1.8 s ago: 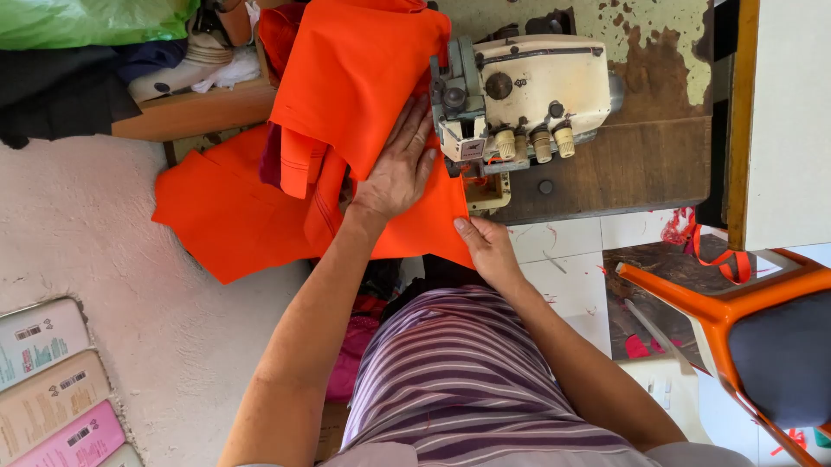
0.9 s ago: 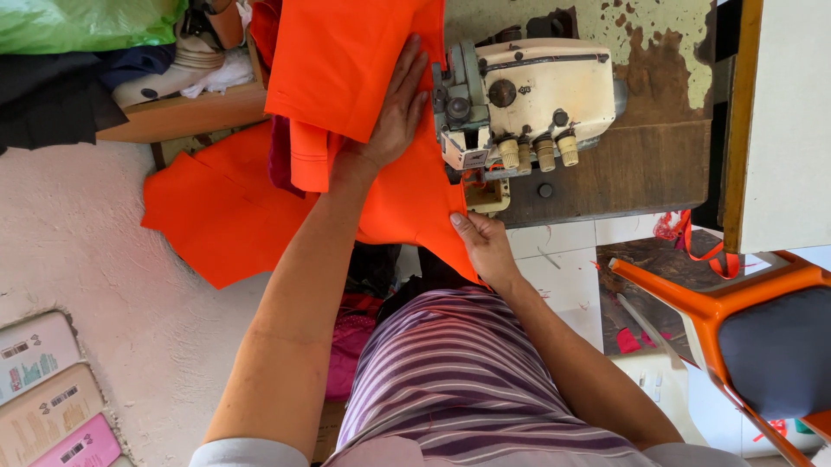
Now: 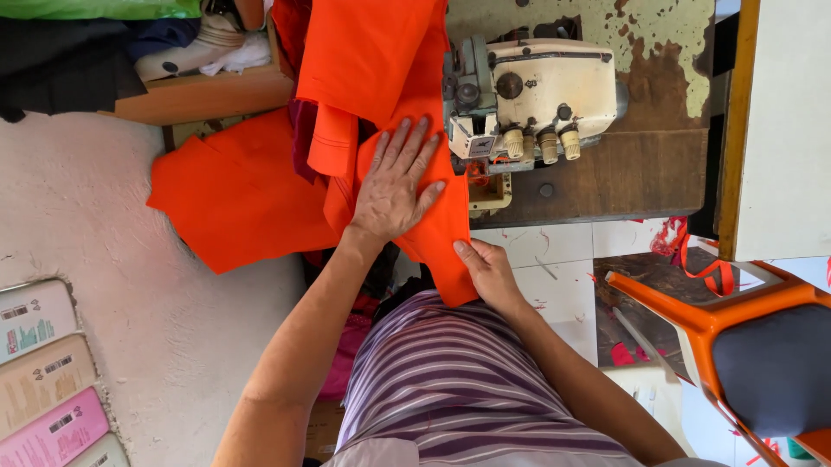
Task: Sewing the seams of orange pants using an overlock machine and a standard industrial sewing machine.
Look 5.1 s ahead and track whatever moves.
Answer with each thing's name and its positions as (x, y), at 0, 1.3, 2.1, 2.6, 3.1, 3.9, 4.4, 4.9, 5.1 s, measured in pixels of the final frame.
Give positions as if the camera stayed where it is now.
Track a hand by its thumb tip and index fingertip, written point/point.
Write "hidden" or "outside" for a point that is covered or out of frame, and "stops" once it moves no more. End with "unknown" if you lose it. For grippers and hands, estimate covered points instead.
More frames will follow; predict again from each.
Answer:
orange pants with maroon pockets: (383, 117) (376, 89) (371, 91) (373, 78) (366, 67) (365, 42) (368, 69) (328, 108) (333, 147)
left hand: (447, 184)/(439, 133) (443, 157)/(438, 121) (453, 185)/(439, 130) (446, 155)/(437, 103) (445, 121)/(434, 65) (409, 69)/(406, 76) (368, 110)/(370, 117) (193, 226)/(198, 232) (212, 288)/(221, 297)
right hand: (460, 244)/(458, 270) (461, 211)/(454, 234) (456, 200)/(442, 205) (461, 198)/(448, 210) (505, 204)/(490, 211) (454, 210)/(444, 202) (403, 232)/(390, 221) (629, 199)/(616, 198) (633, 203)/(609, 199)

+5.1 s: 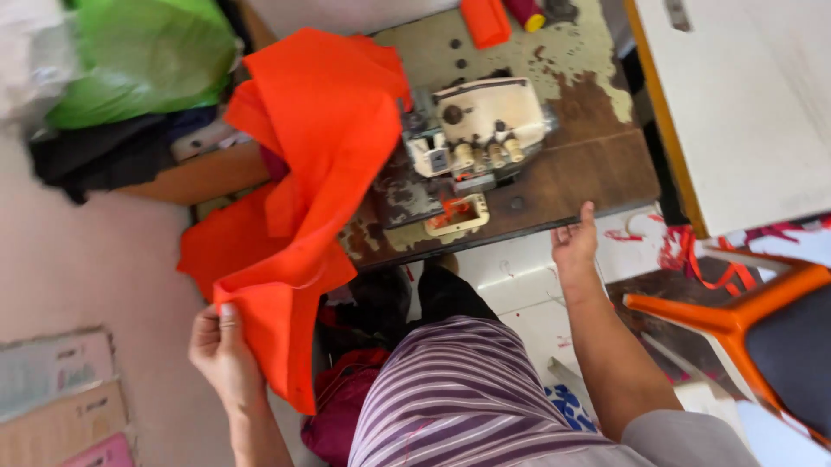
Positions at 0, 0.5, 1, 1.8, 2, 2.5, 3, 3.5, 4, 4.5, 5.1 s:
orange pants with maroon pockets: (318, 182) (342, 231) (433, 260) outside outside outside outside outside outside outside outside
orange plastic chair with dark cushion: (786, 350) (786, 350) (786, 350) (786, 350) (786, 350) outside hidden hidden hidden hidden hidden
left hand: (227, 305)/(234, 313) (373, 417)/(361, 444) (435, 338)/(429, 344) (827, 215)/(806, 233) outside unknown
right hand: (590, 201)/(573, 205) (374, 204)/(368, 193) (548, 351)/(517, 371) outside outside outside outside outside outside outside outside

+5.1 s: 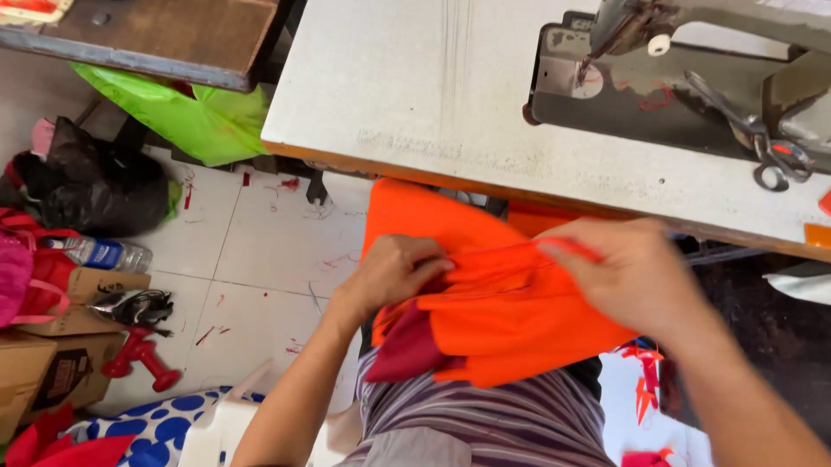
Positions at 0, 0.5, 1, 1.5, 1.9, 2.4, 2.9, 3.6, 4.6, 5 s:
orange pants with maroon pockets: (487, 298) (465, 314) (461, 186) (462, 141) (500, 183) (493, 193) (482, 193) (497, 186) (523, 159) (524, 160)
metal tailor's scissors: (750, 130) (750, 130) (750, 130) (750, 130) (750, 130) (741, 168) (597, 222) (757, 118) (763, 133) (763, 133)
left hand: (449, 261)/(444, 258) (190, 210)/(203, 171) (512, 116)/(516, 58) (556, 22)/outside (532, 113)/(543, 65) (551, 142)/(550, 81) (555, 171)/(520, 84) (578, 104)/(568, 97) (598, 114)/(593, 80) (602, 110)/(595, 77)
right hand: (549, 249)/(537, 241) (531, 328)/(516, 309) (584, 292)/(573, 263) (494, 187)/(489, 186) (794, 164)/(801, 137) (751, 176)/(750, 159) (618, 250)/(602, 206) (739, 136)/(743, 109) (620, 70)/(612, 85) (632, 68)/(642, 76)

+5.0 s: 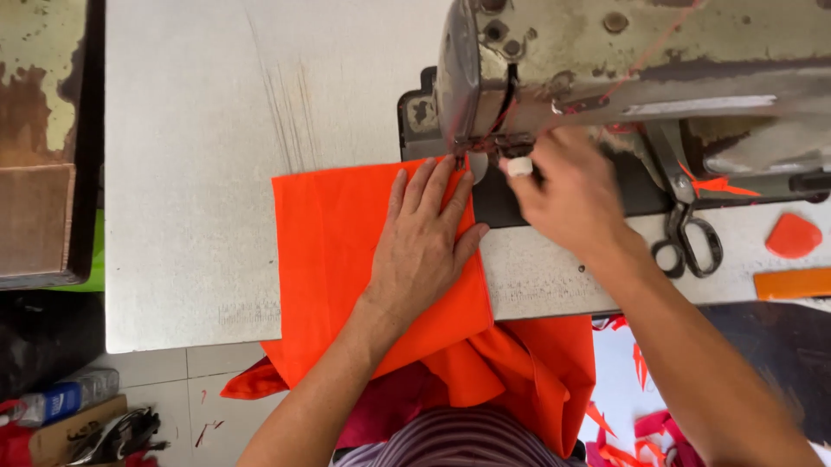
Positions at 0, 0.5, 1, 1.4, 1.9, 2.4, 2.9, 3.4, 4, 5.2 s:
orange pants with maroon pockets: (409, 311) (410, 316) (404, 350) (401, 324) (400, 304) (393, 296) (395, 283) (396, 287) (386, 274) (388, 282)
left hand: (484, 225)/(469, 178) (489, 230)/(470, 178) (453, 302)/(428, 242) (473, 303)/(455, 236) (471, 282)/(456, 219) (467, 247)/(452, 185) (461, 208)/(449, 148) (469, 301)/(450, 229) (468, 262)/(446, 193) (463, 202)/(443, 138)
right hand: (509, 155)/(525, 162) (817, 179)/(793, 178) (476, 345)/(468, 315) (480, 336)/(472, 307) (479, 318)/(472, 295) (472, 301)/(474, 273) (465, 271)/(471, 241) (470, 336)/(467, 304) (467, 299)/(469, 264) (470, 251)/(464, 217)

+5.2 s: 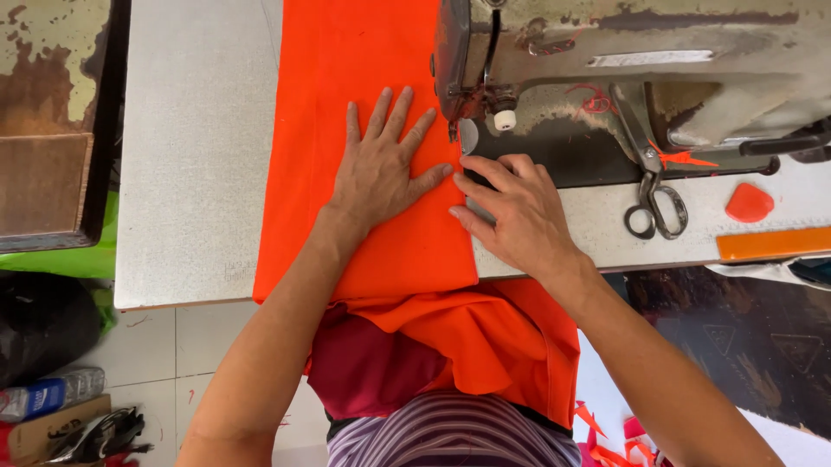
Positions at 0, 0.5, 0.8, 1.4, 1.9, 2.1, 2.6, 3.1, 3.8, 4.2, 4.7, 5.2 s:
orange pants with maroon pockets: (383, 240) (384, 237) (382, 230) (389, 237) (384, 244) (383, 257) (379, 271) (372, 252) (370, 233) (376, 231) (374, 231) (369, 244)
left hand: (452, 167)/(434, 112) (455, 243)/(435, 179) (454, 222)/(433, 158) (451, 188)/(432, 129) (382, 177)/(359, 129) (307, 217)/(282, 177) (312, 176)/(285, 135) (468, 261)/(435, 184) (464, 221)/(432, 148) (447, 182)/(432, 126) (446, 161)/(430, 105) (439, 135)/(427, 89)
right hand: (458, 209)/(452, 178) (458, 280)/(455, 247) (457, 257)/(454, 225) (449, 230)/(454, 195) (482, 286)/(486, 261) (488, 304)/(493, 286) (468, 342)/(455, 342) (483, 310)/(481, 285) (465, 275)/(464, 249) (458, 254)/(460, 227) (449, 237)/(457, 202) (449, 223)/(457, 189)

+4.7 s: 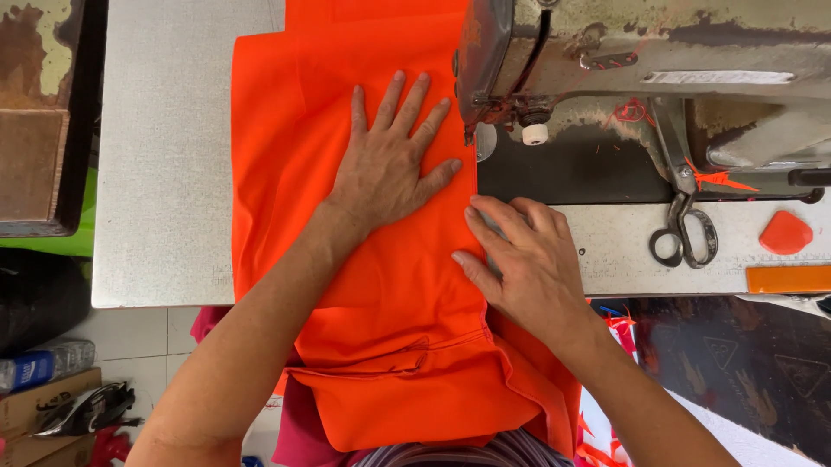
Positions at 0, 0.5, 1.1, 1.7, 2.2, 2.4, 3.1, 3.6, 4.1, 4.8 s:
orange pants with maroon pockets: (377, 240) (370, 253) (372, 278) (334, 253) (348, 221) (353, 214) (356, 203) (345, 203) (339, 193) (344, 231)
left hand: (460, 165)/(446, 100) (453, 135)/(444, 81) (161, 338)/(239, 313) outside (484, 270)/(460, 207) (489, 270)/(467, 207) (478, 233)/(457, 163) (471, 210)/(455, 139) (468, 179)/(452, 108) (315, 305)/(255, 254)
right hand: (458, 252)/(470, 214) (459, 238)/(471, 199) (480, 297)/(480, 324) (451, 308)/(438, 315) (463, 318)/(471, 352) (469, 315)/(485, 350) (464, 292)/(467, 261) (461, 268)/(459, 239) (460, 241)/(457, 209) (510, 352)/(517, 341)

